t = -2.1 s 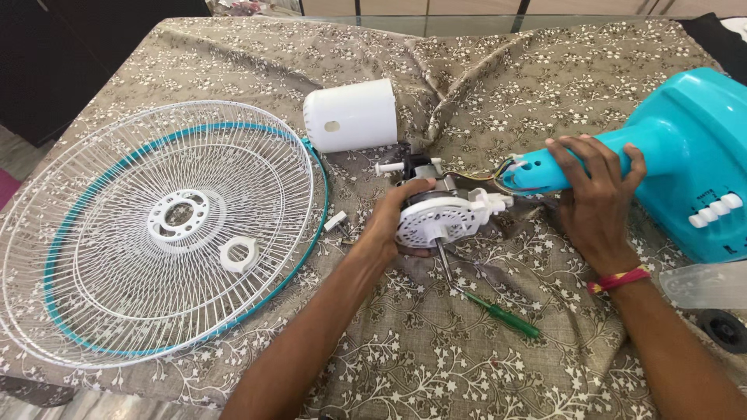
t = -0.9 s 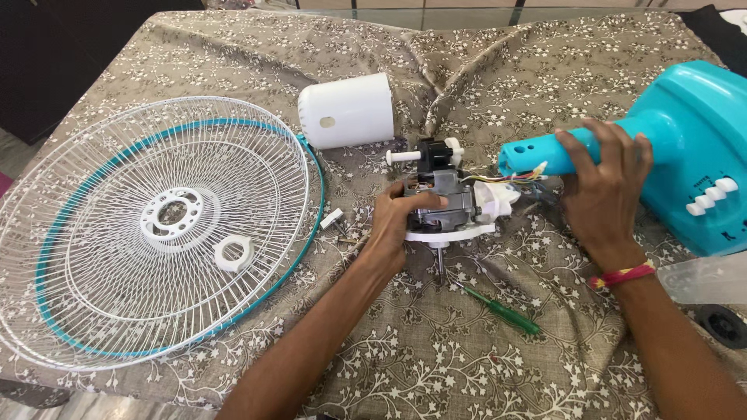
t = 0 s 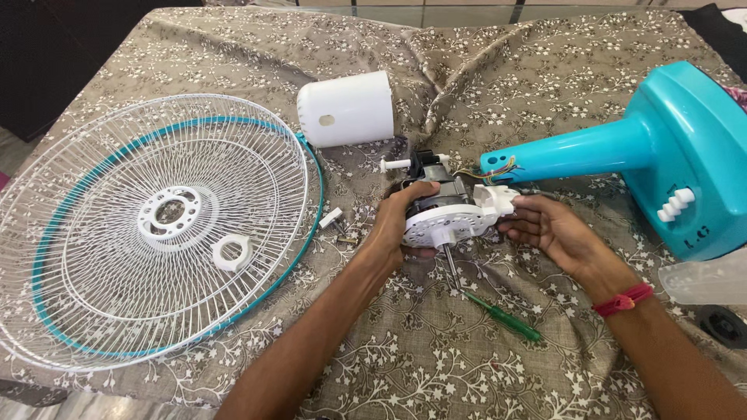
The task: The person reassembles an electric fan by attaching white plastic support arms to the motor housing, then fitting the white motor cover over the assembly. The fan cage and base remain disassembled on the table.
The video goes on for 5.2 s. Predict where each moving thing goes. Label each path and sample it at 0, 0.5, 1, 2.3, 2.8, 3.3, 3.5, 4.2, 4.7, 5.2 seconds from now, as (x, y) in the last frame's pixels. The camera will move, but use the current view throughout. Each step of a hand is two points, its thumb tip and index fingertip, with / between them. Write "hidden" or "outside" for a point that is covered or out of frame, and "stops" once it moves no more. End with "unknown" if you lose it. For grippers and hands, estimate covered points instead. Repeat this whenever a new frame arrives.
fan motor assembly with white front plate: (441, 208) (446, 211) (461, 214) (463, 220) (462, 217) (441, 209) (439, 207) (435, 211) stops
left hand: (430, 187)/(434, 205) (437, 194)/(441, 209) (462, 220)/(442, 189) (459, 221)/(442, 204) (457, 217)/(439, 201) (431, 189)/(435, 203) (427, 186)/(433, 198) (426, 181)/(431, 200) (418, 180)/(400, 205) (403, 171)/(389, 187)
right hand: (523, 196)/(509, 203) (520, 199)/(508, 199) (527, 187)/(502, 192) (522, 196)/(507, 187) (525, 191)/(503, 187) (532, 185)/(494, 193) (538, 184)/(500, 197) (515, 202)/(506, 207) (507, 209)/(507, 208) (509, 208)/(508, 207)

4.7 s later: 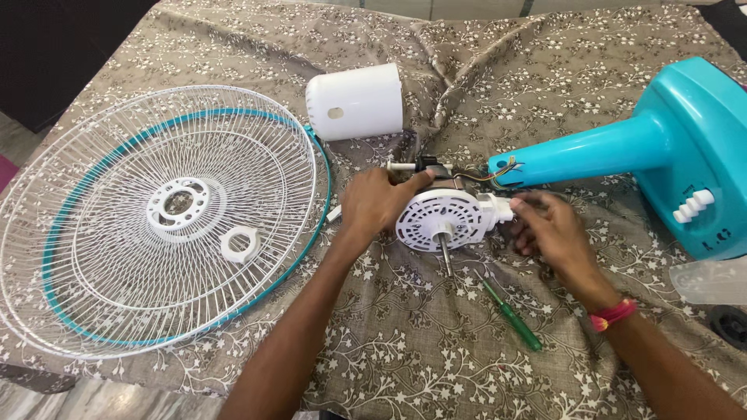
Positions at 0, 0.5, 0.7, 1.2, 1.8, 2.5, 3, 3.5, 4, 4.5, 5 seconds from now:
fan motor assembly with white front plate: (444, 210) (445, 211) (444, 210) (444, 209) (437, 209) (439, 213) (439, 223) (437, 222) (441, 223) (438, 222) (439, 230)
left hand: (427, 175)/(407, 200) (412, 166)/(397, 181) (405, 165)/(393, 175) (393, 164)/(389, 163) (391, 171)/(401, 167) (394, 174)/(410, 174) (397, 184)/(421, 175) (407, 186)/(427, 172) (411, 180)/(434, 174) (414, 171)/(417, 165) (409, 174)/(417, 176)
right hand: (516, 206)/(515, 205) (518, 205)/(517, 204) (520, 203)/(519, 201) (521, 201)/(523, 199) (514, 205)/(517, 197) (525, 200)/(519, 194) (492, 187)/(460, 164) (471, 188)/(436, 164) (483, 187)/(440, 167) (486, 195)/(438, 165) (478, 187)/(441, 173)

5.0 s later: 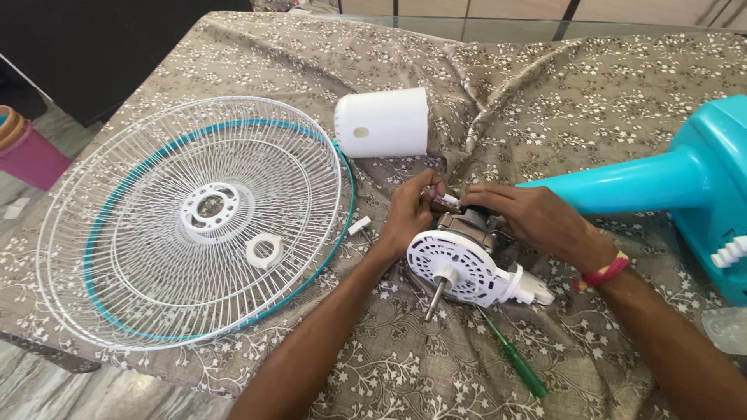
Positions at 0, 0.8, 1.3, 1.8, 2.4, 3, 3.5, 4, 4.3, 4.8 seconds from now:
fan motor assembly with white front plate: (458, 252) (457, 249) (453, 249) (451, 249) (466, 242) (476, 240) (470, 240) stops
white plastic motor cover: (382, 123) (382, 123) (382, 123) (382, 123) (382, 123) (382, 123) (382, 123) (382, 123) (387, 121) (409, 129)
left hand: (431, 193)/(439, 195) (440, 195)/(433, 188) (457, 227)/(435, 184) (447, 228)/(441, 187) (472, 221)/(447, 191) (421, 179)/(414, 174) (413, 180)/(401, 168) (392, 166)/(358, 115) (390, 156)/(344, 102) (394, 169)/(371, 113)
right hand: (501, 212)/(464, 195) (503, 235)/(460, 191) (486, 225)/(463, 188) (484, 221)/(464, 191) (489, 205)/(470, 180) (505, 196)/(493, 176) (514, 187)/(505, 170) (464, 290)/(462, 206) (454, 333)/(457, 215) (440, 277)/(459, 220)

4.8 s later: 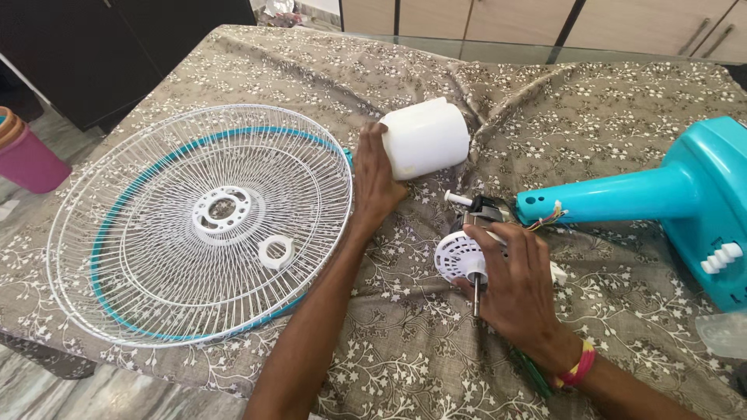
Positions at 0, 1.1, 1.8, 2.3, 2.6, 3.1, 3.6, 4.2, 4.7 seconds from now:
fan motor assembly with white front plate: (480, 243) (497, 243) (490, 246) (487, 248) (490, 246) (493, 244) (491, 244) (493, 243) (502, 236)
white plastic motor cover: (424, 139) (430, 152) (430, 156) (452, 163) (431, 162) (432, 165) (449, 167) (438, 155) (448, 152)
left hand: (404, 178)/(386, 124) (371, 133)/(403, 154) (413, 151)/(377, 152) (440, 171)/(392, 138) (407, 153)/(372, 140) (406, 156)/(382, 147) (412, 150)/(389, 155) (400, 157)/(382, 140) (427, 203)/(426, 141)
right hand: (452, 280)/(471, 225) (489, 278)/(480, 269) (483, 283)/(473, 270) (482, 285)/(469, 272) (473, 286)/(471, 266) (470, 284)/(475, 261) (472, 284)/(471, 266) (470, 286)/(484, 259) (476, 275)/(502, 246)

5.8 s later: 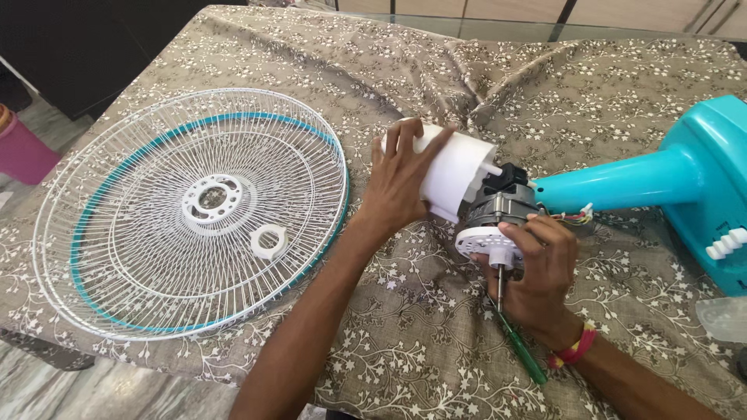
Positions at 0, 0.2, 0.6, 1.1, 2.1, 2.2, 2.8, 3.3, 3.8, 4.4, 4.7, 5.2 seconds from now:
fan motor assembly with white front plate: (500, 219) (493, 224) (492, 230) (486, 235) (486, 239) (484, 244) (479, 256) (476, 256) (483, 249) (480, 234) stops
white plastic motor cover: (444, 167) (452, 167) (440, 172) (429, 174) (466, 177) (469, 184) (475, 197) (478, 196) (482, 188) (458, 181) (451, 184) (457, 180)
left hand: (432, 218)/(446, 128) (449, 217)/(454, 140) (415, 155)/(411, 130) (427, 155)/(391, 144) (443, 168)/(430, 143) (448, 174)/(435, 145) (454, 180)/(442, 158) (424, 155)/(439, 166) (444, 165)/(470, 186) (412, 167)/(456, 170) (410, 167)/(441, 169) (418, 169)/(441, 173)
right hand: (476, 255)/(507, 227) (470, 265)/(495, 235) (467, 273)/(479, 250) (480, 273)/(462, 265) (474, 275)/(459, 264) (479, 273)/(459, 261) (461, 279)/(461, 257) (467, 274)/(472, 251) (469, 268)/(490, 236) (481, 255)/(514, 236) (505, 240)/(499, 246) (490, 253)/(471, 256)

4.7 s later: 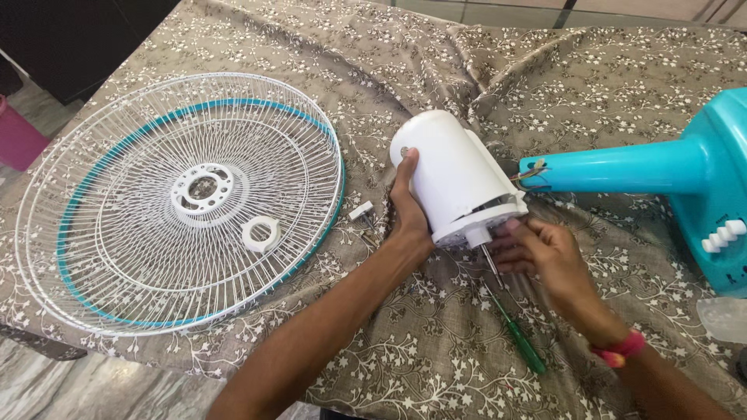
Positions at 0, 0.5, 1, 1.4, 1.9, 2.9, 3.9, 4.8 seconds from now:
fan motor assembly with white front plate: (476, 223) (480, 223) (492, 238) (504, 245) (510, 241) (510, 240) (502, 249) (496, 254)
white plastic motor cover: (453, 170) (459, 167) (479, 170) (492, 168) (493, 168) (493, 166) (478, 182) (467, 195)
left hand: (411, 152)/(443, 155) (419, 154)/(442, 159) (463, 155)/(431, 140) (451, 150)/(438, 107) (454, 147)/(435, 114) (458, 154)/(445, 101) (442, 153)/(435, 118) (439, 159)/(438, 132)
right hand: (507, 228)/(500, 235) (491, 242)/(471, 245) (494, 248)/(493, 260) (500, 251)/(505, 266) (501, 248)/(503, 264) (504, 246)/(512, 265) (497, 256)/(501, 275) (490, 261)/(487, 273)

